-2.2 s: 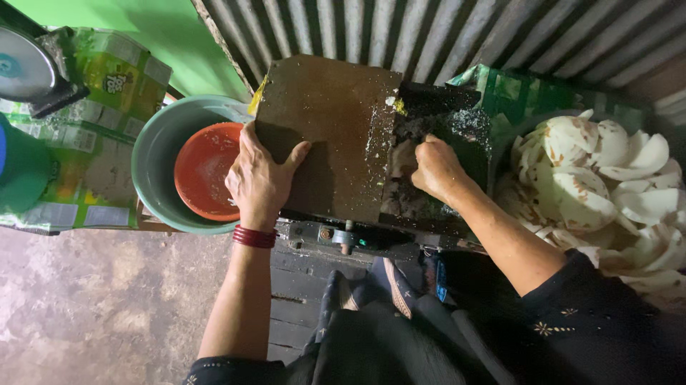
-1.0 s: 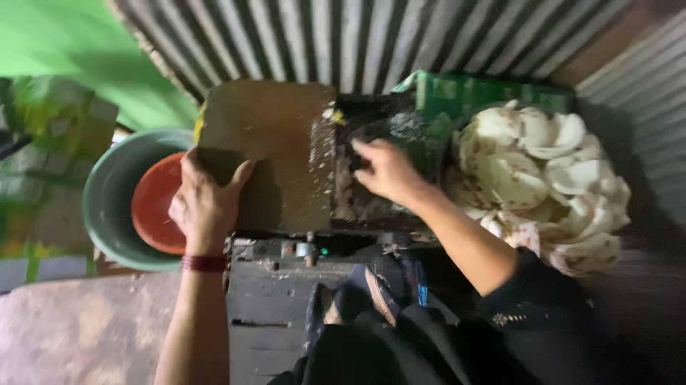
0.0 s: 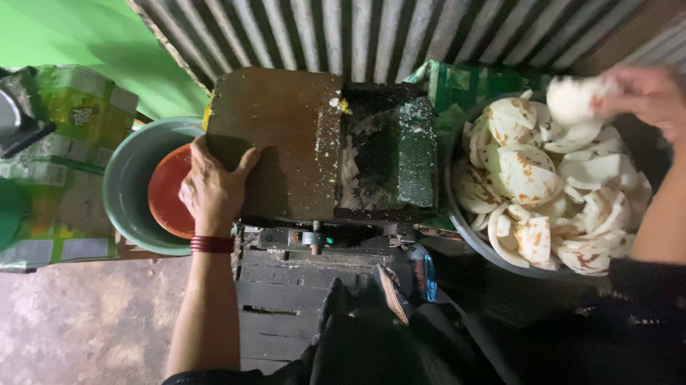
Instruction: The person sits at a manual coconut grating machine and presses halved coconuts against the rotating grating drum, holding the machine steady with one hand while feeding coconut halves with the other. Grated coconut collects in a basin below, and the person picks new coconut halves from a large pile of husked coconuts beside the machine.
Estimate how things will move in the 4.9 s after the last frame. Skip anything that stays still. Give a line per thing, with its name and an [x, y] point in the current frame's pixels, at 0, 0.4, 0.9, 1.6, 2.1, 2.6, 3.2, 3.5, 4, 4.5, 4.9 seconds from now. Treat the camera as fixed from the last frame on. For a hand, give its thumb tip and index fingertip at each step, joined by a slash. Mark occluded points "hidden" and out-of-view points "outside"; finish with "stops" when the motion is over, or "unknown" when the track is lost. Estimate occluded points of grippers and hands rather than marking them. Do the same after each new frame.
white coconut chunk: [579, 99] [374, 147] [362, 156] [363, 162] [360, 163] hidden hidden hidden hidden hidden hidden
right hand: [576, 111]/[568, 79] [372, 156]/[369, 124] [386, 166]/[382, 155] [384, 172]/[382, 161] [381, 174]/[384, 172] [381, 173]/[375, 163] [387, 170]/[390, 173] [380, 171]/[383, 175] [382, 169]/[384, 173] [374, 169]/[376, 172] [422, 128]/[420, 129]

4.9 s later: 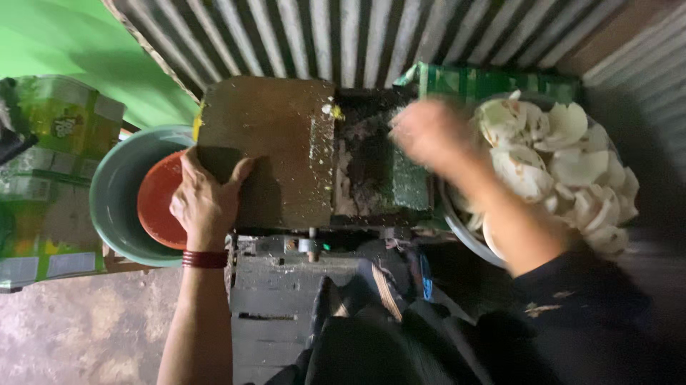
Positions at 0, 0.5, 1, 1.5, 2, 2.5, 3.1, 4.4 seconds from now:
smooth white coconut wedge: [567, 127] [567, 120] [370, 134] [353, 161] [350, 169] [347, 173] hidden hidden
right hand: [412, 130]/[410, 130] [584, 111]/[596, 113] [380, 124]/[376, 112] [375, 173]/[357, 149] [372, 171]/[371, 172] [370, 178]/[369, 181] [373, 180]/[373, 180] [366, 169]/[370, 176]

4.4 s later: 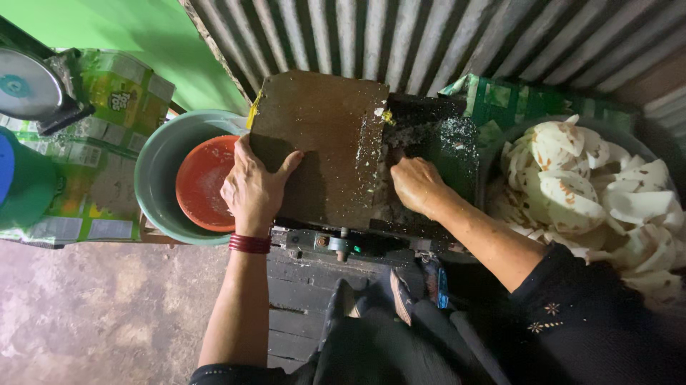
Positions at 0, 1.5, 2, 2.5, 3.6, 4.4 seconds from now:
speckled white coconut slice: [556, 143] [556, 143] [546, 139] [497, 115] [393, 163] [392, 163]
right hand: [404, 179]/[407, 187] [401, 187]/[401, 189] [522, 128]/[554, 108] [533, 127]/[525, 102] [420, 171]/[411, 166] [415, 171]/[417, 173]

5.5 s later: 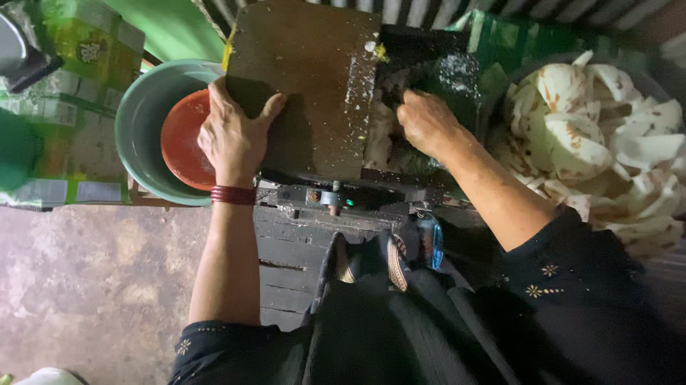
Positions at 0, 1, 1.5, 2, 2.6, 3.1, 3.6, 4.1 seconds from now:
curved white coconut piece: [562, 86] [562, 86] [562, 86] [562, 86] [562, 86] [559, 81] [616, 42] [396, 84]
left hand: [284, 96]/[227, 81] [344, 318]/[349, 299] [362, 371]/[364, 349] [358, 328]/[363, 304] [266, 106]/[225, 77] [276, 101]/[214, 73] [278, 93]/[216, 69] [279, 96]/[218, 72]
right hand: [409, 120]/[410, 122] [402, 97]/[406, 90] [410, 87]/[408, 76] [410, 84]/[411, 70] [489, 106]/[490, 89] [540, 98]/[578, 58] [625, 65]/[615, 40] [418, 99]/[400, 60]

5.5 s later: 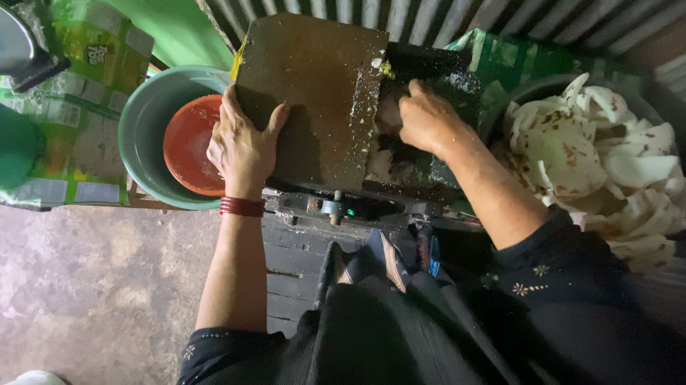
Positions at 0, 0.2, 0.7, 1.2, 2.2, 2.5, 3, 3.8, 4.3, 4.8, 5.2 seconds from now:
curved white coconut piece: [391, 111] [389, 116] [394, 125] [386, 157] [389, 146] [384, 139] [389, 129] [386, 136] hidden hidden hidden
left hand: [288, 109]/[229, 84] [287, 108]/[230, 84] [287, 107]/[232, 84] [288, 109]/[234, 88] [288, 110]/[235, 94] stops
right hand: [412, 126]/[409, 115] [409, 131]/[408, 121] [412, 146]/[411, 114] [412, 167]/[408, 159] [411, 159]/[407, 136] [406, 153]/[406, 147] [403, 149]/[405, 146] [409, 150]/[411, 154] [412, 147]/[413, 148] [410, 148]/[411, 149] [405, 149]/[404, 153]

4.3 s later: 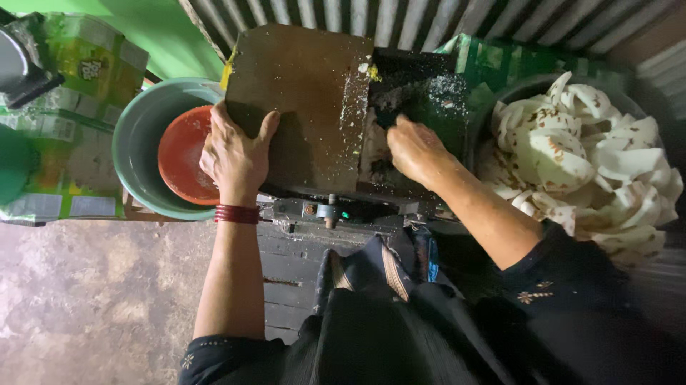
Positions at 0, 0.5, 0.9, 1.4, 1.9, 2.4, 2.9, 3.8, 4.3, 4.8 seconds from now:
brown-flecked coconut wedge: [561, 155] [561, 155] [561, 155] [561, 155] [611, 134] [387, 117] [379, 126] [381, 126] [380, 130] [381, 123]
right hand: [403, 149]/[404, 149] [401, 150]/[402, 151] [396, 151]/[396, 155] [429, 135]/[435, 117] [567, 157]/[600, 128] [402, 132]/[400, 109] [403, 146]/[404, 138] [404, 142]/[404, 129] [400, 145]/[400, 133] [395, 139]/[393, 128]

